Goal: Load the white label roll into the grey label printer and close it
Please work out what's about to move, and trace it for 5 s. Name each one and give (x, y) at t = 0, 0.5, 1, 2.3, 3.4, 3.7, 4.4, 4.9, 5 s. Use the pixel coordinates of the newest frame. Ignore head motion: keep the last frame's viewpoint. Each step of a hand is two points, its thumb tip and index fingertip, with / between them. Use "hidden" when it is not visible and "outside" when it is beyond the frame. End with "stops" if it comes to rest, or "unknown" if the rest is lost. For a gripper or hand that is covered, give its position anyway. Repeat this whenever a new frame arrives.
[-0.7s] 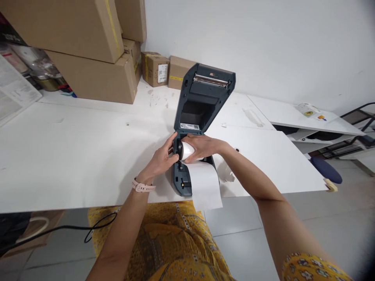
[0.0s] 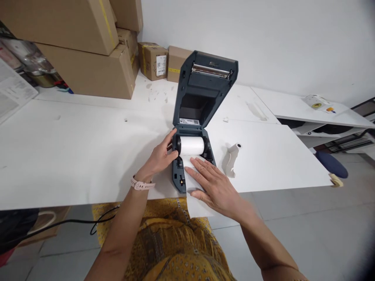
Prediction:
grey label printer: (192, 131) (192, 131) (192, 131) (195, 134) (196, 155) (196, 157) stops
left hand: (177, 152)/(177, 129) (178, 151)/(177, 130) (179, 151)/(177, 130) (160, 131)/(162, 125) (191, 172)/(180, 150) (191, 172)/(181, 151) (209, 209)/(201, 208) (169, 186)/(170, 182) (172, 181)/(170, 165)
right hand: (190, 195)/(185, 169) (187, 200)/(184, 171) (188, 202)/(185, 176) (254, 84)/(228, 73) (213, 175)/(218, 153) (215, 177)/(217, 154) (214, 177)/(218, 155) (200, 177)/(197, 171) (198, 179)/(196, 172)

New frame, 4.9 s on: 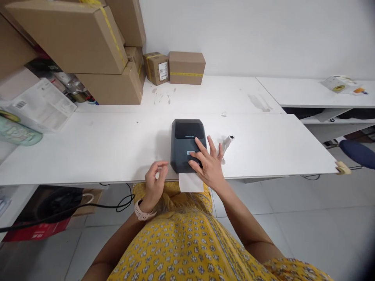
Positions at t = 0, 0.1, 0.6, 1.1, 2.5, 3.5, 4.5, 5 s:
grey label printer: (189, 145) (189, 145) (189, 144) (191, 142) (188, 125) stops
large white label roll: hidden hidden hidden hidden (186, 138) (216, 126) (211, 125) (211, 125)
thin white paper roll: (228, 142) (228, 142) (228, 142) (228, 142) (228, 142) (228, 142) (239, 138) (187, 145)
left hand: (167, 165)/(169, 164) (169, 162)/(168, 152) (174, 163)/(169, 147) (172, 159)/(169, 141) (174, 145)/(174, 133) stops
right hand: (189, 160)/(189, 156) (187, 161)/(188, 156) (212, 157)/(209, 143) (215, 153)/(211, 134) (184, 144)/(179, 130) (216, 127)/(214, 114) (238, 142)/(224, 135) (184, 147)/(180, 142)

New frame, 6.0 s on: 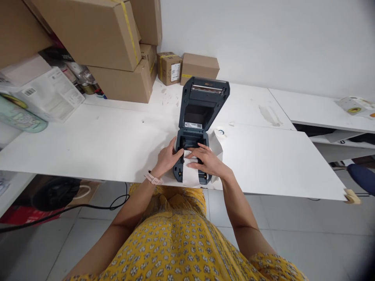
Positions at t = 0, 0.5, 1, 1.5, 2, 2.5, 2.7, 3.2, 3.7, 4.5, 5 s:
left hand: (181, 149)/(176, 137) (193, 165)/(192, 151) (192, 170)/(194, 151) (193, 169)/(196, 163) (193, 171)/(195, 149) (186, 141)/(189, 136) (189, 140)/(195, 136) (185, 146)/(196, 136) (186, 147)/(202, 142) (186, 147)/(202, 144) (194, 160)/(193, 138)
right hand: (188, 166)/(186, 160) (188, 168)/(187, 160) (201, 157)/(198, 150) (202, 146)/(197, 142) (199, 147)/(195, 145) (191, 165)/(184, 159) (191, 170)/(185, 164) (194, 174)/(185, 170) (195, 175)/(186, 171) (196, 177)/(187, 172) (201, 185)/(194, 178)

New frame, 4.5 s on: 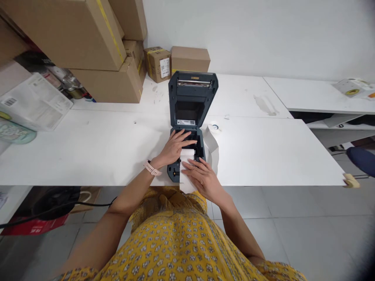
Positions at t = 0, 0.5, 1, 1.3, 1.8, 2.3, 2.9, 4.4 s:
grey label printer: (188, 130) (188, 130) (188, 130) (189, 143) (188, 151) (188, 151) (188, 151) (188, 131)
left hand: (180, 145)/(195, 142) (187, 159)/(185, 137) (187, 180)/(165, 152) (186, 183)/(163, 154) (178, 167)/(165, 147) (178, 172)/(169, 153) (195, 184)/(197, 197) (176, 147)/(170, 136)
right hand: (190, 176)/(181, 172) (195, 185)/(187, 178) (230, 77)/(213, 68) (222, 130)/(211, 117) (200, 173)/(204, 157) (199, 172)/(210, 153) (198, 175)/(208, 155) (208, 85)/(218, 69)

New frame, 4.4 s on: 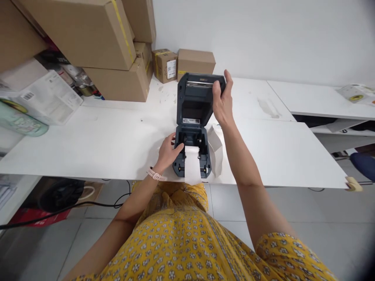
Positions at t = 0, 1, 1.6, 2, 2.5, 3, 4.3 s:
large white label roll: (216, 133) (216, 133) (216, 133) (217, 133) (212, 135) (190, 142) (192, 141)
thin white paper roll: (192, 150) (251, 152) (233, 150) stops
right hand: (216, 84)/(226, 70) (254, 156)/(247, 144) (239, 149)/(241, 136) (217, 135)/(215, 122) (204, 144)/(201, 125) (184, 153)/(183, 139) (184, 180)/(182, 164)

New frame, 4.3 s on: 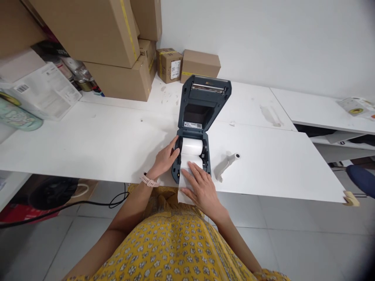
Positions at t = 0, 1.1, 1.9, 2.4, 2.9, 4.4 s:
grey label printer: (195, 133) (197, 142) (194, 153) stops
left hand: (179, 148)/(177, 136) (188, 111)/(197, 114) (187, 166)/(180, 150) (172, 174)/(169, 161) (193, 192)/(196, 187) (171, 171)/(173, 153)
right hand: (182, 187)/(182, 170) (189, 197)/(184, 187) (204, 169)/(218, 153) (202, 169)/(216, 153) (204, 169)/(217, 153) (216, 174)/(217, 155)

